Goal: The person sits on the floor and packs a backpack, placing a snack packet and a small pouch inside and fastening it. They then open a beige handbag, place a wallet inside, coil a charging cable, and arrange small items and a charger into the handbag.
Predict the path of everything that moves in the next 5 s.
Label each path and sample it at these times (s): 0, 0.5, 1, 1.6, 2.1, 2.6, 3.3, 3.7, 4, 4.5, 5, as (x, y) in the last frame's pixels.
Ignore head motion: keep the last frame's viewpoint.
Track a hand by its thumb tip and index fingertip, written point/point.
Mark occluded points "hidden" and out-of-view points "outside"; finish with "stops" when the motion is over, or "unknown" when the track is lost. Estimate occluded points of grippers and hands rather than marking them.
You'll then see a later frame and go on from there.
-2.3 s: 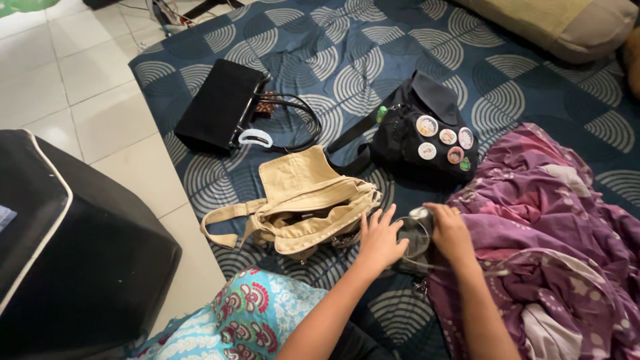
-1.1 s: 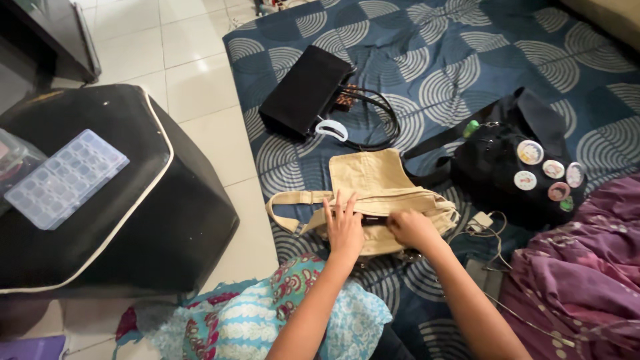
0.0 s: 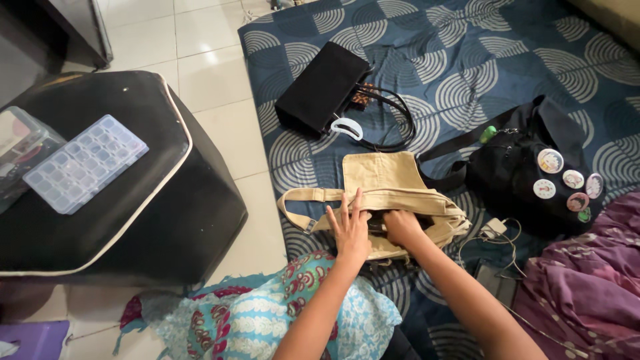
round yellowish perfume bottle: hidden (391, 215) (381, 226) (418, 209) (504, 229) (491, 239) stops
square clear perfume bottle: hidden hidden hidden hidden (394, 224) (394, 224) (394, 224) (390, 228) (396, 229) (444, 231) (520, 262)
left hand: (363, 234)/(366, 212) (373, 231)/(364, 191) (377, 236)/(378, 218) (417, 228)/(411, 202) (476, 252)/(483, 228) (473, 256)/(482, 234) (377, 229)/(382, 213) (378, 230)/(380, 217) (386, 233)/(380, 221) (425, 233)/(422, 226) (468, 266)/(469, 256)
right hand: (393, 232)/(393, 225) (404, 225)/(405, 205) (384, 231)/(381, 210) (428, 216)/(432, 196) (510, 231)/(525, 219) (498, 238)/(511, 225) (400, 228)/(402, 212) (396, 234)/(400, 214) (397, 242)/(394, 217) (442, 231)/(443, 221) (518, 264)/(528, 253)

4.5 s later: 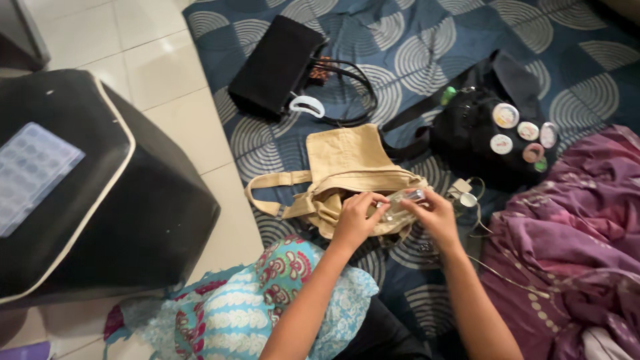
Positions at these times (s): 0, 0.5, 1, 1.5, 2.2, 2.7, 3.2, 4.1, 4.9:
beige canvas handbag: (360, 190) (360, 190) (360, 190) (359, 194) (359, 194) (358, 193) (330, 163) (296, 174) (296, 174)
square clear perfume bottle: (402, 204) (478, 224) stops
thick black cord: hidden hidden hidden hidden hidden (356, 160) (349, 98) (411, 196) (367, 212)
left hand: (386, 208)/(383, 202) (431, 235)/(431, 225) (434, 236)/(435, 224) (371, 207)/(371, 200) (337, 218)/(334, 198) (322, 183)/(322, 167) (292, 111)/(292, 98) (376, 236)/(391, 218) (359, 212)/(364, 187)
right hand: (405, 203)/(405, 194) (479, 226)/(487, 214) (473, 220)/(483, 208) (421, 196)/(425, 184) (354, 210)/(358, 195) (373, 165)/(379, 154) (396, 98)/(392, 91) (458, 158)/(454, 149) (411, 207)/(399, 208)

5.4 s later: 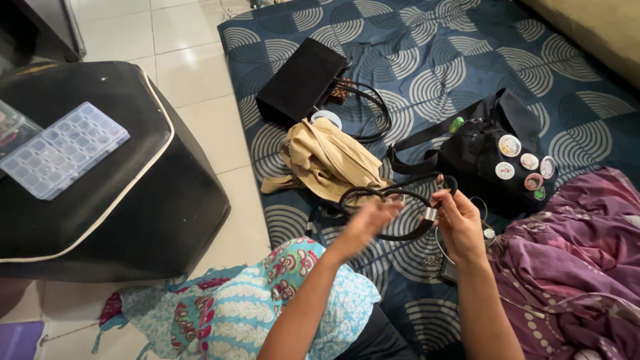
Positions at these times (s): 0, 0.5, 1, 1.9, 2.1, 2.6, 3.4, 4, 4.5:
thick black cord: (400, 208) (406, 206) (401, 187) (444, 169) (414, 164) (368, 196) (396, 191) (400, 212) (385, 200)
left hand: (385, 212)/(398, 202) (378, 213)/(380, 205) (357, 196)/(362, 190) (443, 152)/(444, 150) (402, 129)/(412, 130) (326, 130)/(339, 139) (412, 211)/(392, 171) (426, 221)/(398, 178) (398, 191)/(387, 175)
right hand: (448, 196)/(437, 196) (465, 189)/(451, 189) (440, 195)/(450, 160) (399, 212)/(412, 181) (381, 206)/(381, 218) (401, 231)/(403, 230) (417, 213)/(414, 194) (416, 199)/(391, 186) (373, 237)/(381, 190)

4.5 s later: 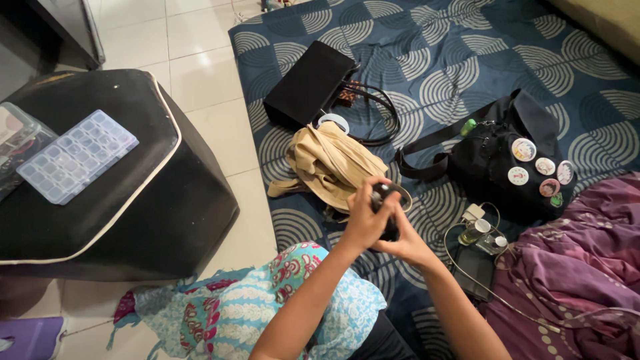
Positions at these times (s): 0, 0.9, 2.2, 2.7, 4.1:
beige canvas handbag: (333, 166) (338, 173) (375, 221) (383, 226) (386, 217)
thick black cord: (385, 208) (390, 174) (383, 209) (382, 210) (361, 211)
left hand: (397, 199)/(387, 182) (298, 164)/(281, 161) (347, 215)/(336, 201) (342, 213)/(335, 208) (337, 211)/(343, 192)
right hand: (373, 245)/(383, 197) (377, 188)/(375, 188) (400, 222)/(389, 192) (381, 222)/(391, 200) (358, 230)/(366, 192)

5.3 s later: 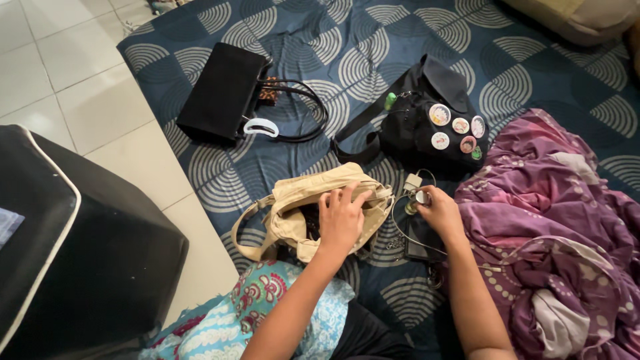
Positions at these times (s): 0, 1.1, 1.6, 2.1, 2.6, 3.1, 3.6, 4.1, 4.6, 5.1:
beige canvas handbag: (322, 208) (329, 212) (326, 215) (322, 213) (317, 216) (323, 211) (330, 211) (325, 214) (325, 214) (327, 224)
round yellowish perfume bottle: (416, 202) (324, 204) hidden hidden hidden hidden hidden hidden hidden hidden
square clear perfume bottle: (431, 214) (431, 214) (431, 214) (430, 210) (429, 207) (407, 199) (328, 215) (337, 212) (337, 212) hidden
white charger with cable: (412, 183) (412, 183) (412, 183) (412, 183) (412, 183) (412, 183) (412, 183) (412, 183) (407, 187) (400, 189)
left hand: (359, 211)/(368, 192) (286, 230)/(287, 204) (284, 227)/(286, 208) (365, 216)/(365, 202) (413, 219)/(420, 205) (379, 220)/(382, 203) (320, 233)/(318, 199) (328, 230)/(325, 199) (335, 231)/(333, 203) (346, 239)/(341, 211)
right hand: (416, 205)/(421, 190) (322, 208)/(324, 191) (336, 221)/(337, 205) (395, 207)/(397, 197) (434, 213)/(437, 202) (416, 205)/(422, 192) (340, 216)/(339, 203) (362, 200)/(363, 192) (411, 195)/(403, 178) (392, 201)/(394, 180)

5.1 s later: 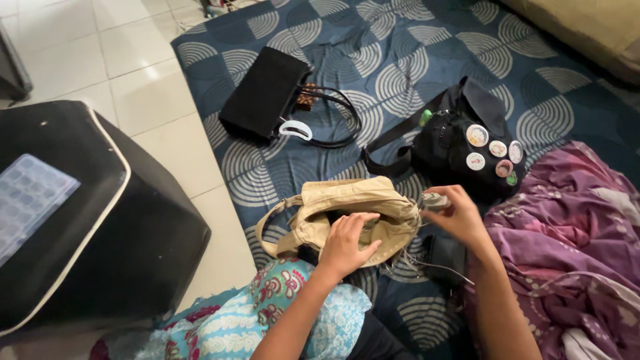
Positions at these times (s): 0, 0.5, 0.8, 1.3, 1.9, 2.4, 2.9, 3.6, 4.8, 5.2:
white charger with cable: (434, 201) (323, 202) (330, 168) (373, 155) (341, 194) (324, 223) (338, 202) (342, 218) (351, 213) (364, 205)
left hand: (378, 243)/(376, 214) (335, 249)/(329, 218) (307, 235)/(312, 229) (316, 234)/(314, 229) (324, 254)/(330, 241) (301, 221)/(317, 232) (327, 228)/(336, 240) (334, 237)/(327, 246) (337, 224)/(333, 215) (328, 218)/(326, 223)
right hand: (425, 213)/(429, 192) (329, 212)/(330, 193) (333, 175)/(331, 157) (384, 157)/(372, 151) (352, 203)/(338, 184) (332, 224)/(332, 221) (355, 190)/(347, 203) (349, 208)/(336, 201) (349, 220)/(364, 207) (369, 199)/(374, 177)

